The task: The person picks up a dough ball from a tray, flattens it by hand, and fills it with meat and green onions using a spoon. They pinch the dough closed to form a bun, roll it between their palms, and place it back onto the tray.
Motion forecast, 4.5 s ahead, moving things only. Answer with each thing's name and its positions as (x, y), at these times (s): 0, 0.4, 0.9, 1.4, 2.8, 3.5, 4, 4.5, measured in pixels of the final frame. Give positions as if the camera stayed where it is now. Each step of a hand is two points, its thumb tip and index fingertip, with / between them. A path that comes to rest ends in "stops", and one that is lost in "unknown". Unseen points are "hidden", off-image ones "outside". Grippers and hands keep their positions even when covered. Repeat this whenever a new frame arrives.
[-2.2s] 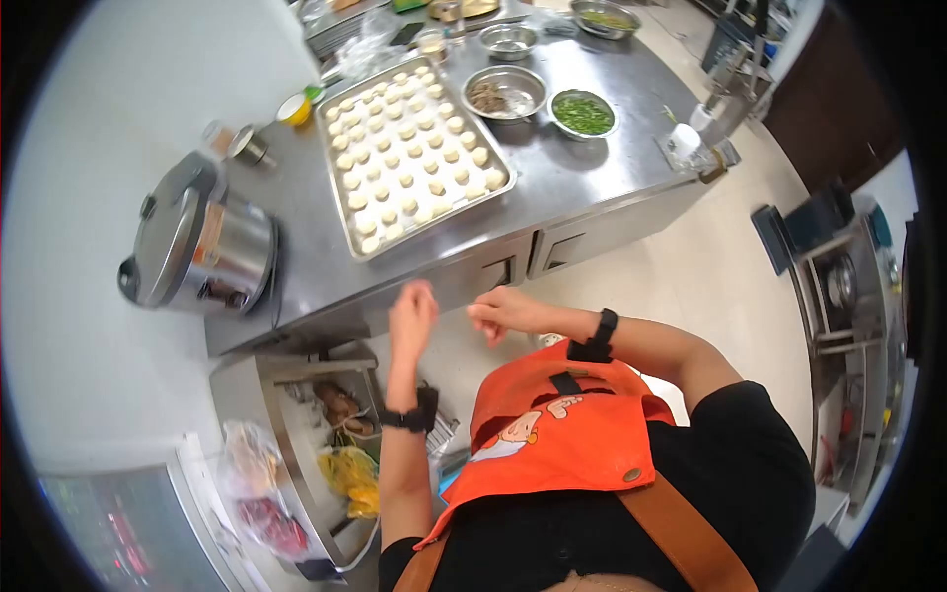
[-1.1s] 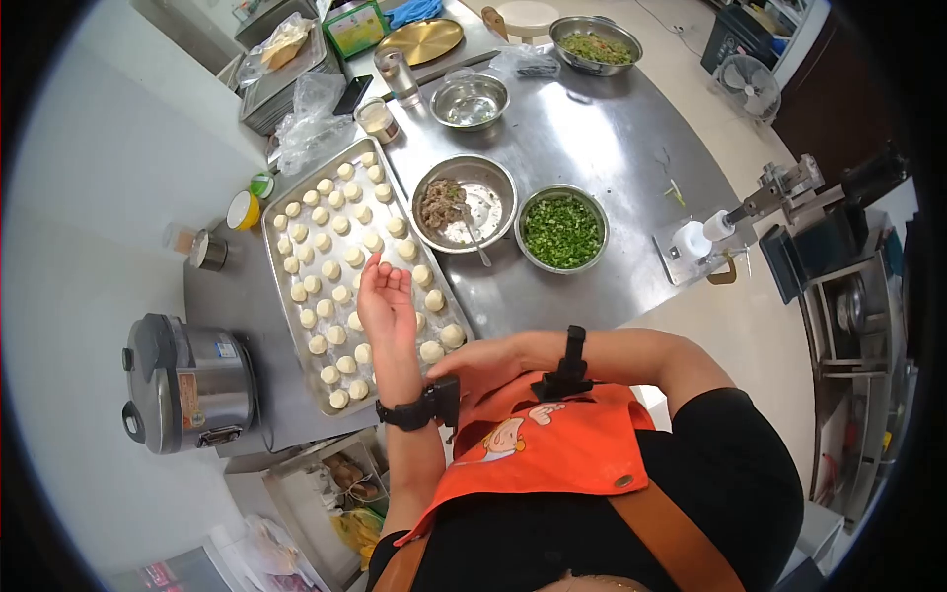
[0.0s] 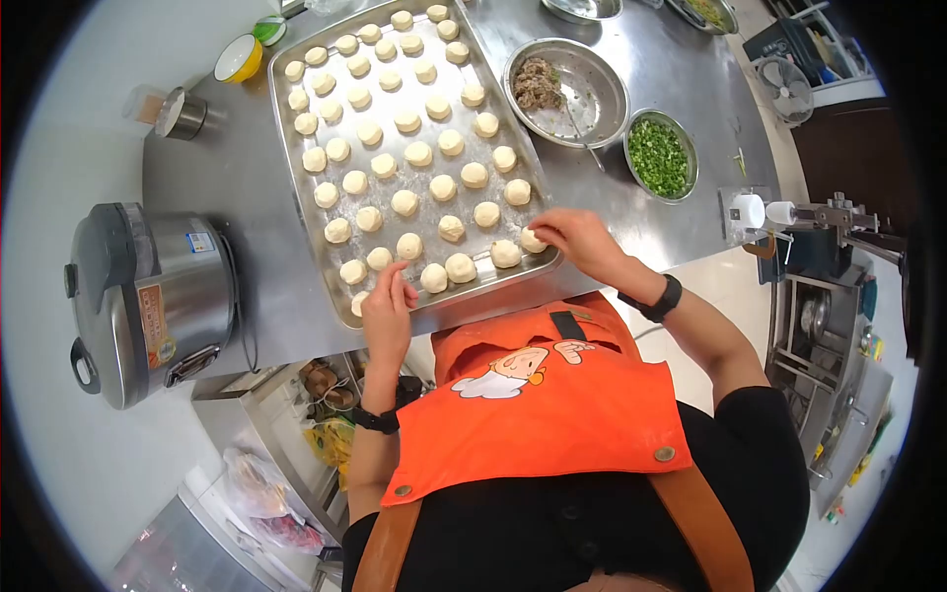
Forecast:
white dough ball: (393, 293) (393, 293) (393, 293) (393, 293) (648, 280) (674, 276) (733, 261) hidden
left hand: (395, 279)/(402, 264) (344, 309)/(344, 286) (319, 324)/(319, 307) (315, 324)/(315, 308) (475, 250)/(464, 251) (541, 182)/(540, 172) (767, 171)/(773, 167) (891, 295)/(896, 292)
right hand: (541, 238)/(538, 226) (507, 234)/(498, 229) (495, 250)/(484, 243) (474, 267)/(470, 258) (658, 265)/(639, 272) (684, 265)/(667, 265) (742, 260)/(733, 253) (766, 210)/(772, 216)

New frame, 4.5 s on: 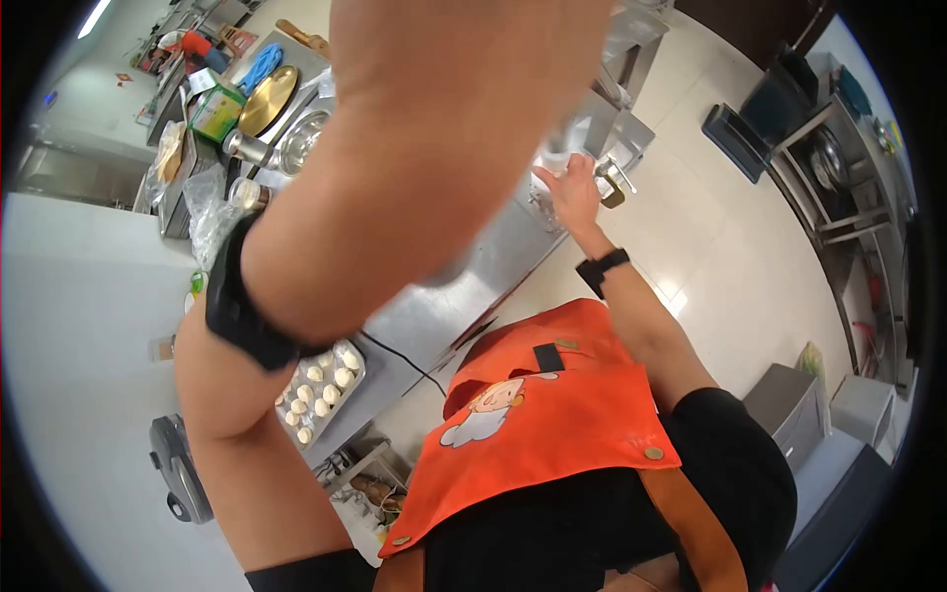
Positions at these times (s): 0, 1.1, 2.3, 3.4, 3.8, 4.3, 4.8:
white dough ball: hidden hidden (547, 175) hidden (258, 419) (283, 403) (303, 369)
left hand: (590, 96)/(559, 79) (461, 230)/(477, 227) (508, 185)/(512, 186) unknown
right hand: (541, 170)/(565, 161) (567, 184)/(585, 161) (543, 191)/(550, 186) unknown

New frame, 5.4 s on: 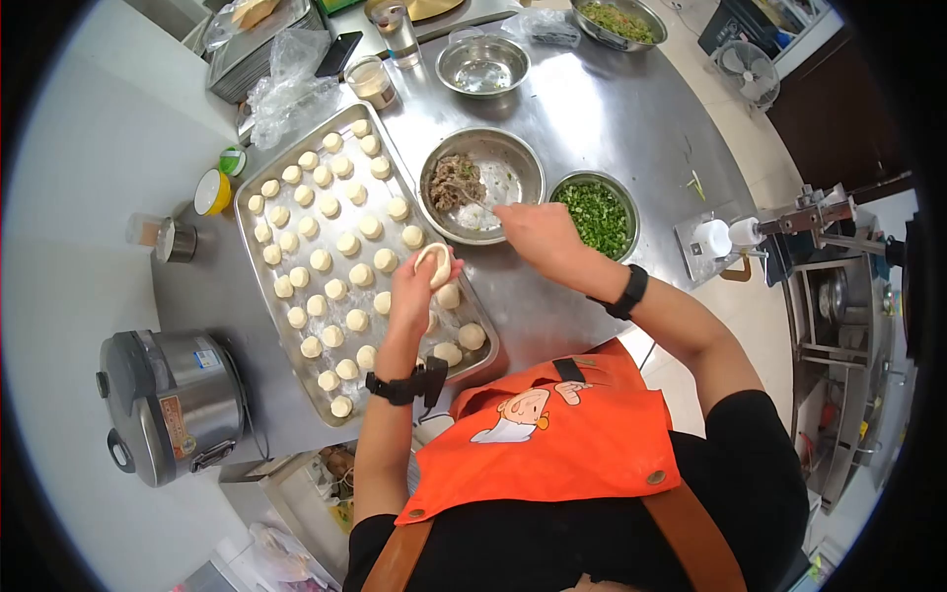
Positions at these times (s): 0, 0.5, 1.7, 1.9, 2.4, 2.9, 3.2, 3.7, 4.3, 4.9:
white dough ball: (434, 265) (426, 235) (458, 259) (488, 252) (500, 232) (478, 203) (464, 212) (411, 226) (416, 227) (448, 210)
metal spoon: (478, 203) (467, 216) (566, 203) (607, 225) (606, 235) (514, 208) (490, 222) (472, 214) (477, 216) (480, 212)
left hand: (433, 258)/(443, 247) (422, 230)/(427, 218) (463, 257)/(471, 247) (479, 245)/(499, 243) (499, 239)/(506, 214) (480, 214)/(478, 188) (458, 229)/(465, 207) (410, 240)/(419, 217) (401, 228)/(417, 216) (436, 201)/(449, 195)
right hand: (515, 222)/(510, 216) (492, 224)/(489, 224) (609, 234)/(593, 224) (643, 264)/(634, 245) (638, 253)/(626, 250) (559, 226)/(543, 219) (547, 266)/(520, 242) (511, 229)/(501, 216) (509, 212)/(501, 223) (549, 244)/(525, 224)

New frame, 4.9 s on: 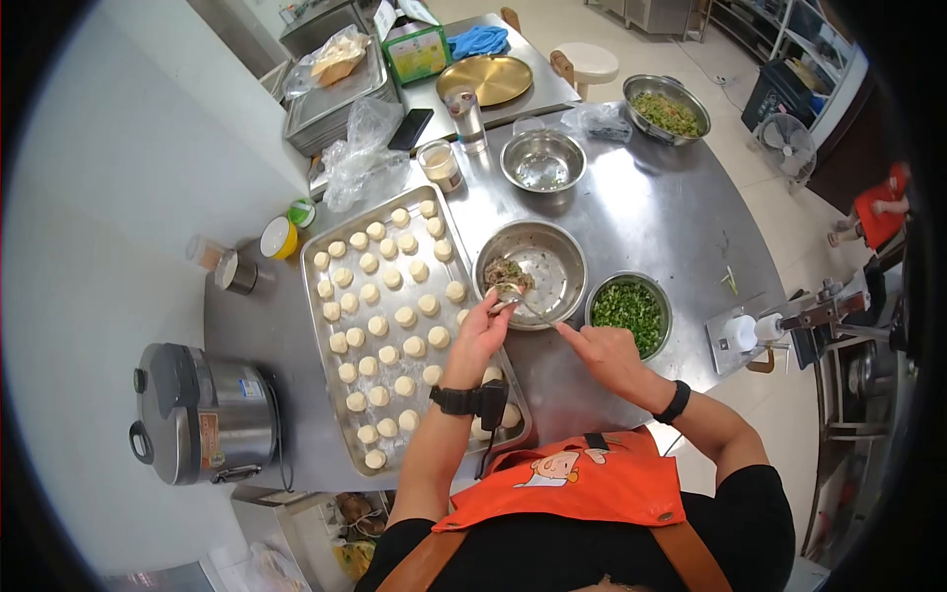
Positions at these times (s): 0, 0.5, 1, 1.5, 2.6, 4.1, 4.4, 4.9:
white dough ball: (502, 300) (497, 303) (523, 343) (534, 386) (480, 564) outside outside outside
metal spoon: (530, 306) (539, 316) (550, 302) stops
left hand: (492, 291)/(504, 287) (484, 300)/(502, 291) (518, 340)/(531, 326) (535, 387)/(548, 361) (472, 563)/(505, 552) (467, 591)/(485, 588) (476, 591)/(492, 587) outside/(486, 587)
right hand: (586, 343)/(568, 324) (557, 321)/(569, 314) (552, 361)/(541, 352) (551, 394)/(554, 381) (493, 571)/(496, 568) outside outside outside

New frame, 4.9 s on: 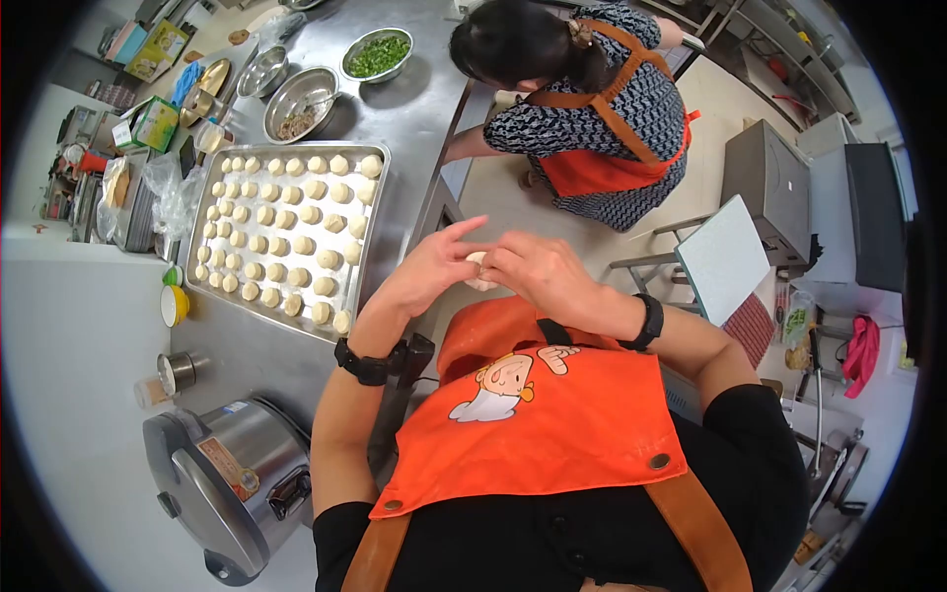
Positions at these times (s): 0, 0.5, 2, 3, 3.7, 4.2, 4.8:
white dough ball: (479, 271) (481, 256) (507, 241) (487, 204) (390, 152) (383, 189) (345, 289)
left hand: (480, 265)/(492, 239) (476, 253)/(484, 237) (506, 200)/(534, 205) (481, 173)/(484, 167) (354, 138)/(389, 129) (354, 232)/(371, 217) (319, 364)/(317, 358)
right hand: (493, 276)/(493, 264) (493, 271)/(495, 260) (527, 228)/(528, 221) (510, 174)/(505, 172) (383, 131)/(370, 122) (377, 179)/(356, 187) (337, 292)/(331, 289)

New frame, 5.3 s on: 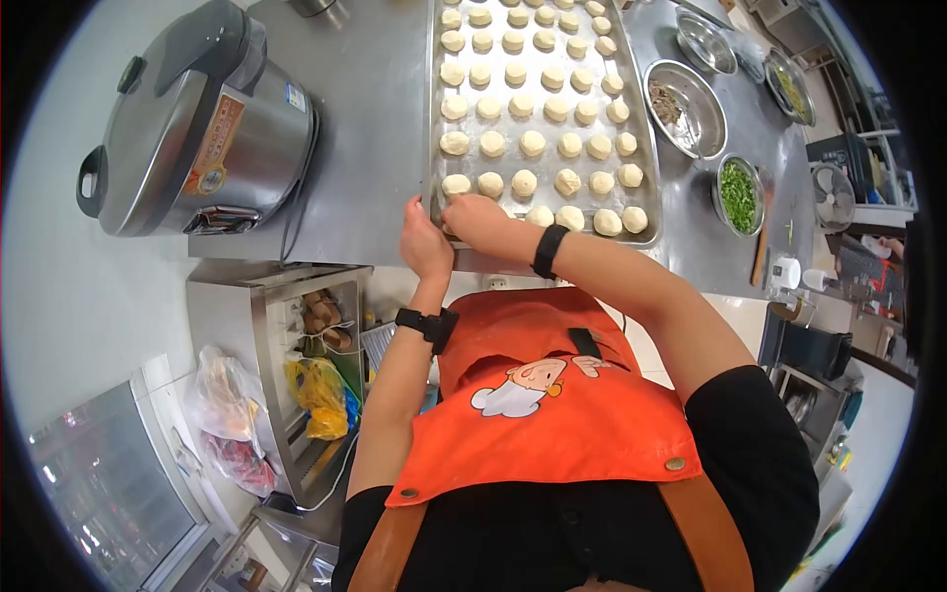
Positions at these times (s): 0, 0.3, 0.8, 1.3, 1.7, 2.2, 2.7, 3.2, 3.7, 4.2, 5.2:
white dough ball: (448, 223) (536, 193) (767, 281) (779, 279) (786, 277) (794, 275) stops
dough press lever with black handle: hidden hidden hidden hidden (805, 290) (861, 308) hidden hidden hidden hidden hidden
wooden spatula: (764, 237) (764, 237) (764, 237) (764, 237) (764, 237) (764, 237) (768, 216) (745, 83) (733, 69) stops
left hand: (423, 208)/(419, 198) (415, 207)/(404, 191) (797, 278)/(804, 275) unknown
right hand: (456, 225)/(455, 219) (536, 188)/(534, 189) (768, 289)/(770, 282) (798, 276)/(802, 286) (760, 314)/(755, 316) (776, 305)/(770, 306) (764, 254)/(767, 254) (769, 122)/(771, 112) (761, 262)/(765, 248) (753, 305)/(770, 282) (792, 276)/(791, 275)

